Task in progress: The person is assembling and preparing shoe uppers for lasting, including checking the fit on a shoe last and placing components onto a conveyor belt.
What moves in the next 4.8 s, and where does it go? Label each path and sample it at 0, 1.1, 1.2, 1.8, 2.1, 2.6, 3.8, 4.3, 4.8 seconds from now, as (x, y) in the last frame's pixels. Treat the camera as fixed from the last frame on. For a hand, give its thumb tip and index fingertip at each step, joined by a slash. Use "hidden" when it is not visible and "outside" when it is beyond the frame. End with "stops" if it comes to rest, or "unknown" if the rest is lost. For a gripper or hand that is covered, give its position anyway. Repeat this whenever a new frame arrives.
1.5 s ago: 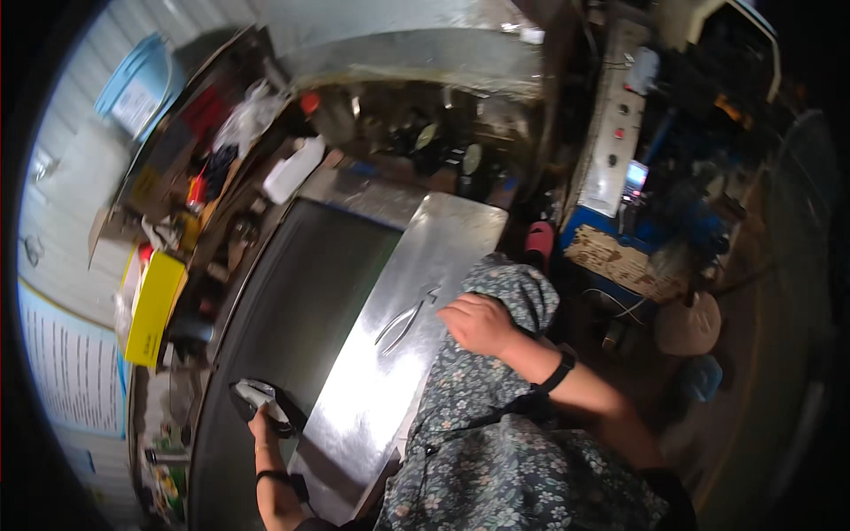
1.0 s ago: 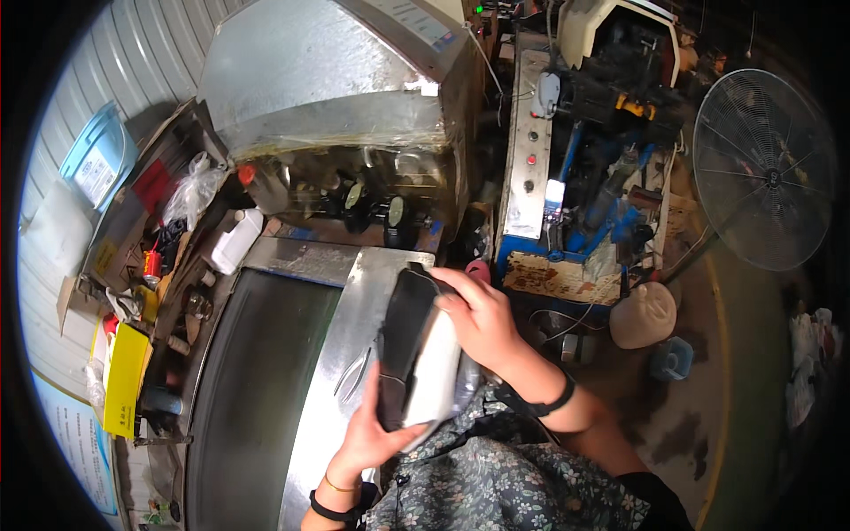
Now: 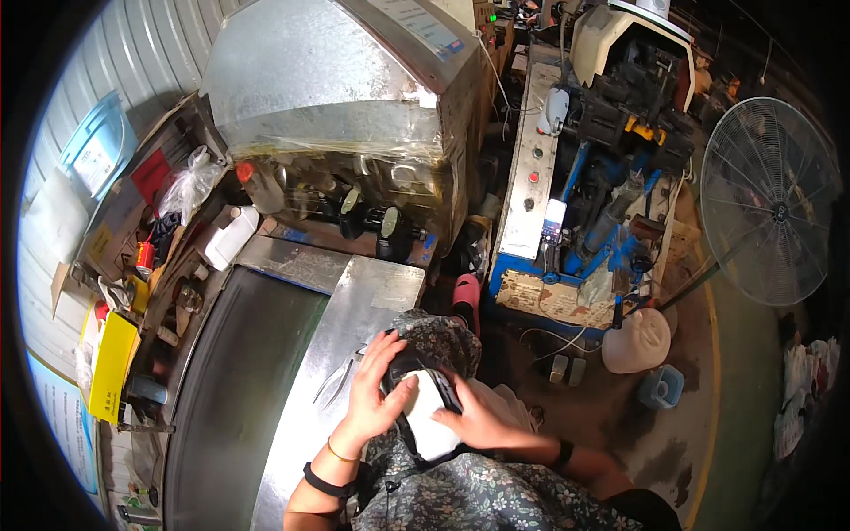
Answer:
black shoe upper on last: (425, 405) (421, 407) (422, 407) (380, 416) (375, 402) (368, 414) (403, 426) (368, 450) (327, 287)
left hand: (413, 382)/(404, 344) (426, 369)/(415, 339) (425, 366)/(415, 335) (362, 383)/(358, 389) (379, 404)/(350, 379) (369, 370)/(353, 371) (387, 371)/(389, 343) (326, 375)/(334, 374) (236, 334)/(220, 303)
right hand: (433, 410)/(438, 368) (445, 401)/(453, 366) (445, 412)/(455, 373) (405, 422)/(429, 379) (400, 425)/(423, 377) (399, 416)/(420, 373) (401, 365)/(379, 346) (355, 488)/(316, 453) (389, 371)/(381, 363)

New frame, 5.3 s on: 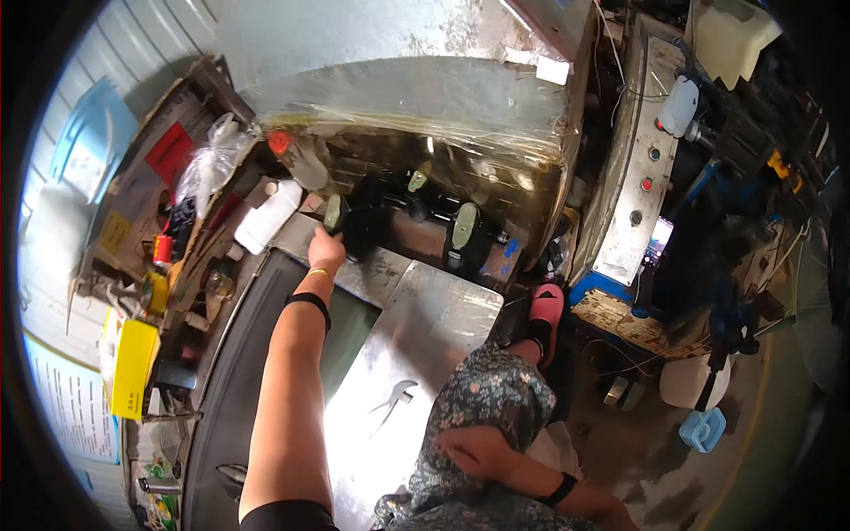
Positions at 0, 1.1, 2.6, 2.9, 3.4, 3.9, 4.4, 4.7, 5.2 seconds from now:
black shoe upper on last: (232, 477) (251, 484) outside outside outside outside outside outside (483, 503)
left hand: (342, 236)/(321, 228) (247, 464)/(246, 464) (446, 489)/(435, 465) (450, 485)/(438, 463) (452, 511)/(445, 442) (456, 510)/(428, 434) (477, 506)/(439, 439) (477, 500)/(444, 444) (490, 473)/(470, 414)
right hand: (449, 450)/(441, 441) (438, 442)/(434, 438) (457, 504)/(465, 456) (479, 488)/(487, 457) (495, 488)/(486, 461) (465, 487)/(466, 468) (462, 501)/(465, 481) (460, 480)/(464, 455) (550, 457)/(534, 445)

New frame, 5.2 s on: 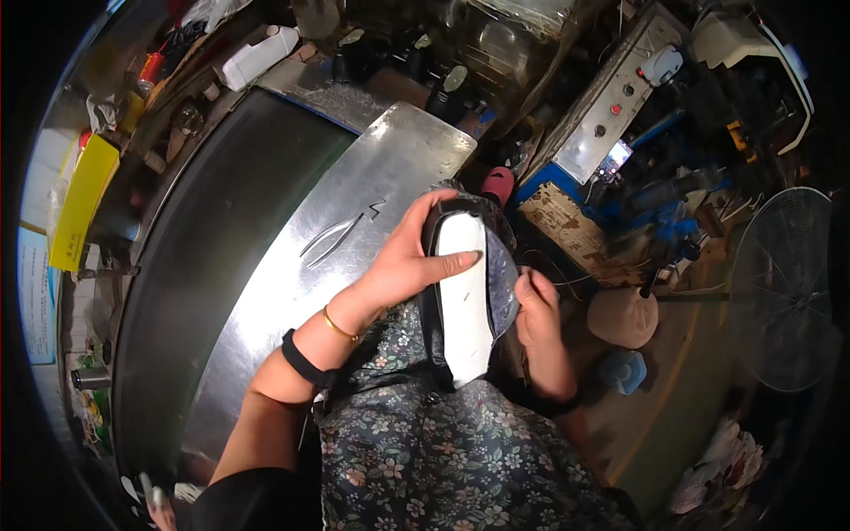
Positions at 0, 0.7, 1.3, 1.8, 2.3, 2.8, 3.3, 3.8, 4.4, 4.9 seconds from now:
black shoe upper on last: (465, 292) (463, 273) (432, 284) (420, 272) (422, 300) (447, 309) (440, 305) (321, 291) (391, 59) (385, 59)
left hand: (471, 259)/(456, 195) (467, 255)/(451, 193) (424, 297)/(394, 244) (390, 246)/(378, 244) (370, 190)/(416, 182) (446, 256)/(457, 223) (452, 301)/(458, 196) (312, 242)/(320, 208) (406, 78)/(378, 62) (230, 192)/(219, 183)
right hand: (521, 272)/(502, 266) (476, 265)/(486, 241) (451, 299)/(476, 252) (412, 293)/(455, 240) (432, 311)/(458, 254) (450, 245)/(439, 228) (459, 274)/(455, 214) (399, 237)/(391, 227) (411, 233)/(405, 222) (419, 229)/(413, 223)

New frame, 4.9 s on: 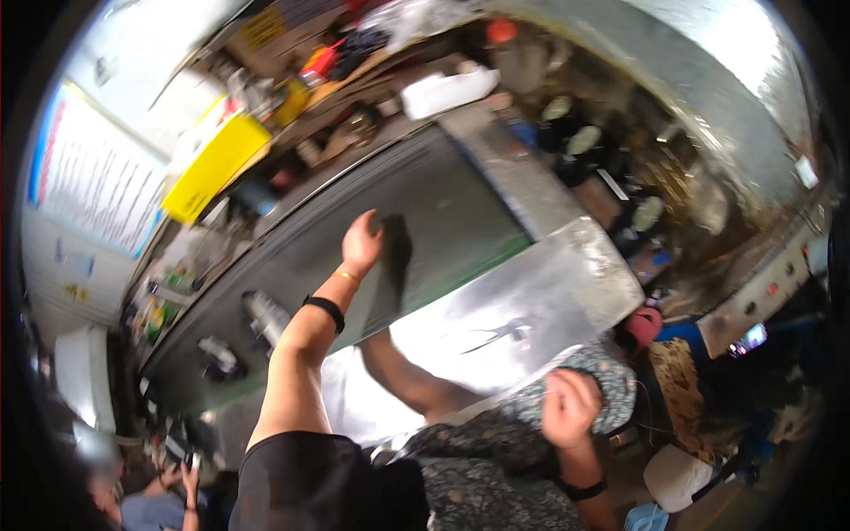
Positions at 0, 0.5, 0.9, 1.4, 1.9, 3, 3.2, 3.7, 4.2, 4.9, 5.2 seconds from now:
black shoe upper on last: (267, 320) (267, 327) (293, 371) outside (555, 522) (557, 470) (551, 477) (521, 470) (527, 490) (542, 482) (545, 480)
left hand: (381, 228)/(372, 212) (284, 323)/(252, 327) (317, 356)/(322, 328) (549, 527)/(577, 476) outside/(601, 492) (577, 428)/(593, 373) (574, 425)/(590, 367) (530, 396)/(517, 377) (543, 382)/(574, 368) (590, 428)/(608, 389) (579, 462)/(614, 396)
right hand: (555, 383)/(553, 377) (558, 371)/(558, 361) (547, 374)/(547, 347) outside (574, 518)/(632, 472) (601, 454)/(571, 437) (552, 476)/(584, 448) (521, 463)/(583, 437) (530, 483)/(583, 447) (616, 419)/(603, 399) (603, 433)/(614, 400)

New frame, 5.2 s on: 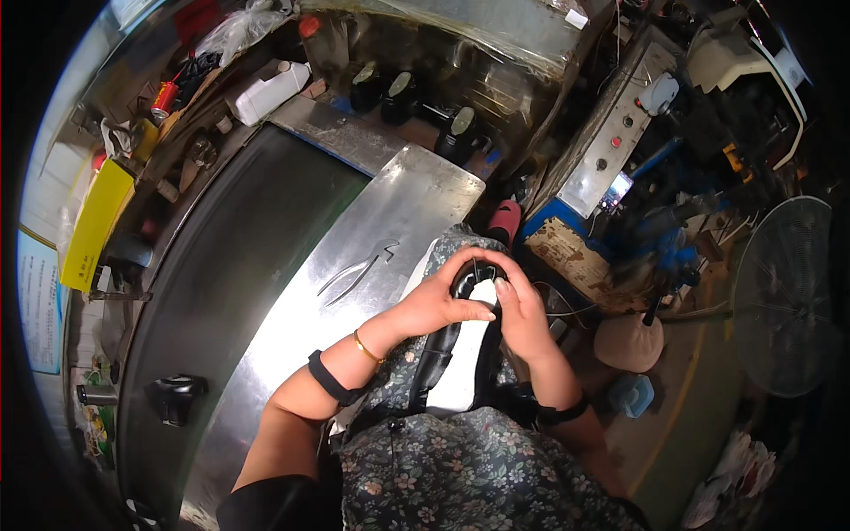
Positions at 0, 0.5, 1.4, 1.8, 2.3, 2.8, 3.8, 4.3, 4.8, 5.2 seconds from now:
black shoe upper on last: (464, 337) (382, 350) (439, 108) (427, 118) stops
black shoe upper on last: (175, 397) (175, 397) (175, 397) (175, 397) (189, 369) (198, 358) (451, 340) (445, 320) (455, 338) (456, 336)
left hand: (489, 316)/(486, 251) (354, 268)/(360, 275) (441, 118)/(435, 98) (352, 175)/(350, 169) (204, 365)/(182, 392) (202, 360)/(204, 358) (456, 328)/(439, 248) (451, 281)/(443, 230) (460, 292)/(442, 251) (459, 287)/(443, 249)
right hand: (495, 282)/(487, 252) (391, 329)/(373, 299) (450, 265)/(448, 255) (451, 265)/(448, 258) (463, 257)/(459, 250) (427, 261)/(424, 252) (448, 313)/(454, 272) (470, 332)/(475, 302) (468, 315)/(471, 293) (480, 356)/(483, 319)

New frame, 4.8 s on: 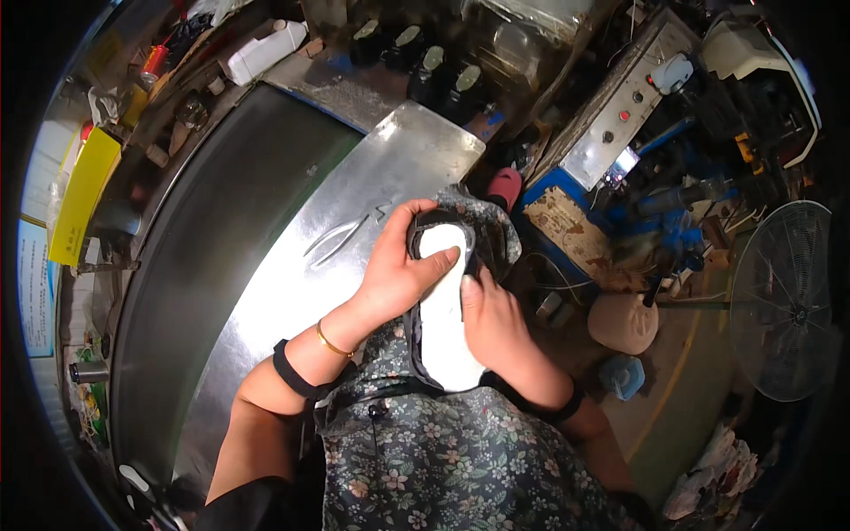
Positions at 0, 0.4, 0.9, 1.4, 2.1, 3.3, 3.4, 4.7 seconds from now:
black shoe upper on last: (446, 303) (448, 306) (414, 311) (424, 318) (434, 334) (465, 311) (469, 311) (453, 331)
left hand: (454, 252)/(437, 207) (453, 247)/(437, 204) (400, 235)/(377, 252) (390, 284)/(380, 270) (404, 321)/(395, 279) (487, 286)/(496, 222) (487, 291)/(496, 224) (472, 329)/(443, 239)
right hand: (462, 278)/(466, 256) (473, 324)/(477, 284) (415, 320)/(462, 263) (424, 320)/(470, 270) (434, 329)/(476, 279) (504, 249)/(489, 224) (502, 253)/(489, 225) (455, 282)/(485, 223)

